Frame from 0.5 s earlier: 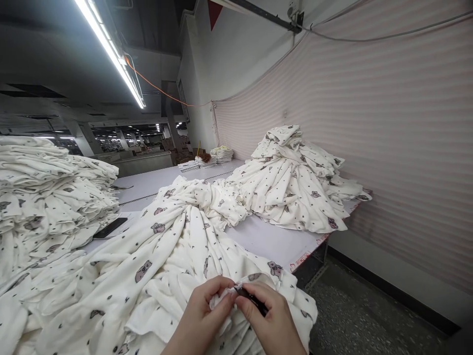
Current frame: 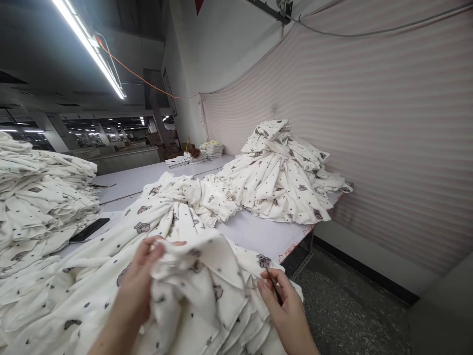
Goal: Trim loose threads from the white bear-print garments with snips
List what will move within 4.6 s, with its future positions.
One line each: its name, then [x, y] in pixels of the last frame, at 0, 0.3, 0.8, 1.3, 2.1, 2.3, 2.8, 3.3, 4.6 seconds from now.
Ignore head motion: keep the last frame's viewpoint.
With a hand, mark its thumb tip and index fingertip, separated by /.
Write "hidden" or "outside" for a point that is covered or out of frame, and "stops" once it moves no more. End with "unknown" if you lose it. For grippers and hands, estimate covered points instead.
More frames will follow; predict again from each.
black thread snips: [274, 286] [264, 285] [214, 331] [267, 286] [247, 300] [248, 297] [251, 298] [242, 284] [269, 310]
white bear-print garment: [188, 281] [214, 279] [234, 281] [230, 267] [203, 272] [201, 271] [199, 270] [200, 269] hidden
left hand: [165, 242]/[167, 242] [218, 274]/[216, 266] [239, 266]/[237, 263] [224, 263]/[221, 271] [216, 294]/[228, 290] [217, 292]/[226, 291] [220, 289]/[228, 290] [225, 279]/[226, 281] unknown
right hand: [257, 280]/[255, 278] [254, 281]/[251, 270] [212, 339]/[199, 320] [261, 286]/[261, 274] [242, 300]/[234, 292] [241, 298]/[233, 292] [242, 298]/[237, 289] [231, 278]/[225, 281] [256, 316]/[253, 302]

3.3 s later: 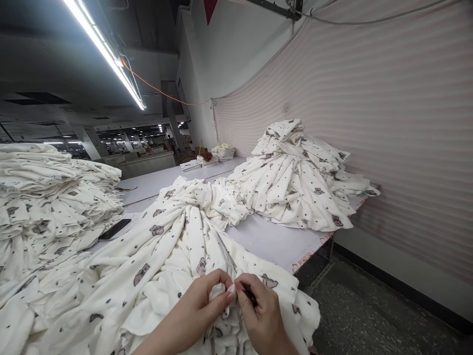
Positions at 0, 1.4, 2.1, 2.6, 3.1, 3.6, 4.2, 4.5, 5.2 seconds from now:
black thread snips: [250, 295] [281, 325] [281, 307] [252, 325] [248, 342] [253, 317] [250, 326] [245, 327] [250, 314]
white bear-print garment: [207, 276] hidden [107, 324] stops
right hand: [239, 288]/[233, 290] [266, 331]/[263, 315] [269, 309]/[266, 295] [245, 323]/[244, 322] [242, 340]/[234, 334] [244, 315]/[238, 313] [234, 325]/[230, 309] [228, 331]/[223, 324] [249, 309]/[241, 324]

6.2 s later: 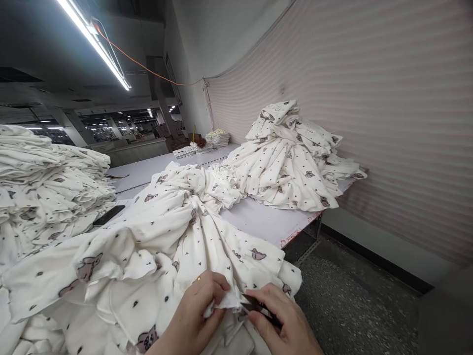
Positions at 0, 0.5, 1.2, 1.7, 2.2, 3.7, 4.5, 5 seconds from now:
black thread snips: [258, 309] [251, 287] [249, 287] [253, 277] [262, 283] [243, 268] [247, 313] [221, 329]
white bear-print garment: [216, 274] [215, 274] [217, 270] [220, 269] [223, 270] [125, 319] [78, 309] [78, 309]
white bear-print garment: hidden hidden hidden hidden hidden [202, 308] [185, 300] [171, 327]
left hand: [217, 302]/[216, 310] [229, 289]/[232, 292] [235, 279]/[235, 283] [240, 277]/[241, 283] [239, 279]/[240, 278] [148, 261]/[147, 262] [185, 261]/[192, 261] [156, 333]/[165, 302]
right hand: [250, 312]/[241, 297] [244, 286]/[238, 284] [246, 286]/[238, 274] [253, 277]/[245, 280] [253, 281]/[248, 279] [235, 266]/[231, 268] [229, 304]/[227, 297] [205, 328]/[203, 332]

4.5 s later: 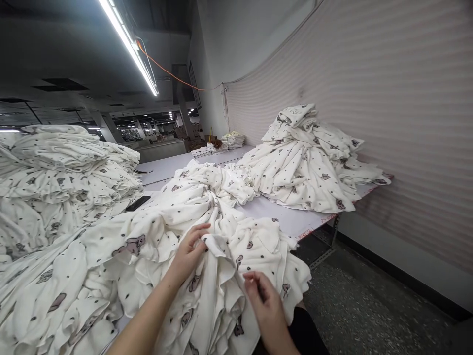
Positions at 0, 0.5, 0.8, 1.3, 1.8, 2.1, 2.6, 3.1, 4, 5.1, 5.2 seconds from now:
black thread snips: [259, 289] [238, 295] [234, 293] [244, 267] [237, 279] [241, 275] [242, 276] [250, 300] [241, 315] [249, 297] [247, 299]
white bear-print garment: [207, 271] [197, 287] [199, 279] [203, 274] [208, 271] [209, 269] [212, 270] [182, 268] [201, 273] stops
left hand: [209, 239]/[214, 241] [189, 285]/[194, 266] [200, 278]/[208, 278] [213, 280]/[214, 287] [223, 276]/[227, 270] [221, 268]/[223, 271] [226, 269]/[227, 273] [168, 240]/[166, 252] [204, 260]/[200, 261] [213, 296]/[211, 305] [214, 294]/[212, 304]
right hand: [245, 278]/[241, 275] [224, 291]/[223, 295] [219, 291]/[221, 286] [243, 268]/[241, 271] [229, 272]/[225, 273] [229, 274]/[228, 268] [229, 271]/[223, 270] [246, 302]/[245, 295] [226, 315]/[231, 315] [238, 301]/[236, 300] [237, 300]/[233, 299]

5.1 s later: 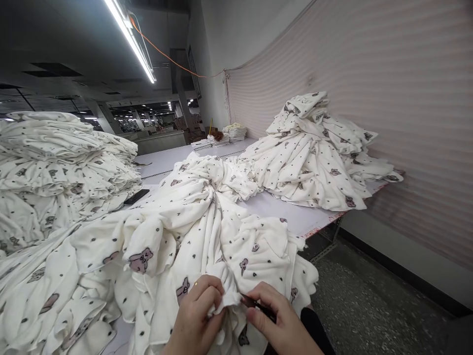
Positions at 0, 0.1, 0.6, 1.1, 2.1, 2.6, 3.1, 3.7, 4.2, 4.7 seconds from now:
black thread snips: [257, 306] [255, 308] [253, 305] [246, 289] [283, 272] [296, 251] [297, 250] [293, 239] [293, 249] [296, 254]
white bear-print garment: [205, 281] [206, 282] [206, 279] [208, 272] [179, 248] [169, 239] [173, 227] stops
white bear-print garment: hidden hidden hidden hidden [239, 277] [249, 264] [259, 241] stops
left hand: [217, 302]/[215, 314] [218, 301]/[216, 313] [223, 296]/[221, 304] [230, 273]/[228, 278] unknown
right hand: [245, 310]/[242, 308] [244, 309]/[240, 307] [244, 302]/[242, 294] [241, 289]/[236, 278] [273, 267]/[268, 263] [289, 247]/[283, 239] [290, 250]/[284, 240] [288, 242]/[284, 238] [286, 243]/[281, 246] [285, 251]/[278, 246]

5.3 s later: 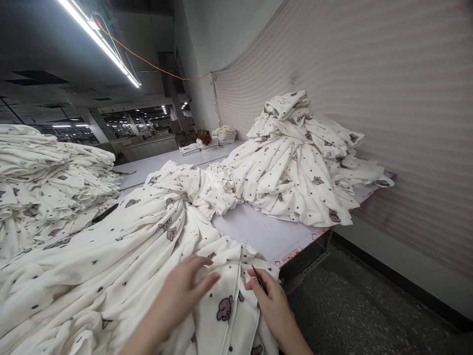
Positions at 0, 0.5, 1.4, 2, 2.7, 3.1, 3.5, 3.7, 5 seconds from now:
black thread snips: [260, 281] [264, 264] [263, 328] [250, 316] [229, 305] [235, 290] [243, 301] [259, 295] [258, 323]
white bear-print garment: [218, 296] [223, 280] [209, 286] [208, 284] [199, 287] [196, 291] [200, 289] [204, 290] [201, 304]
left hand: [210, 264]/[210, 256] [209, 282]/[214, 299] [214, 311]/[223, 315] [214, 311]/[221, 318] [214, 285]/[213, 288] [218, 294]/[220, 303] [226, 296]/[228, 301] [206, 270]/[208, 277] [190, 288]/[187, 298]
right hand: [252, 278]/[247, 275] [257, 266]/[260, 251] [252, 325]/[244, 305] [242, 317]/[238, 301] [221, 300]/[220, 285] [225, 286]/[224, 293] [228, 302]/[222, 298] [248, 290]/[244, 291] [246, 319]/[237, 310]

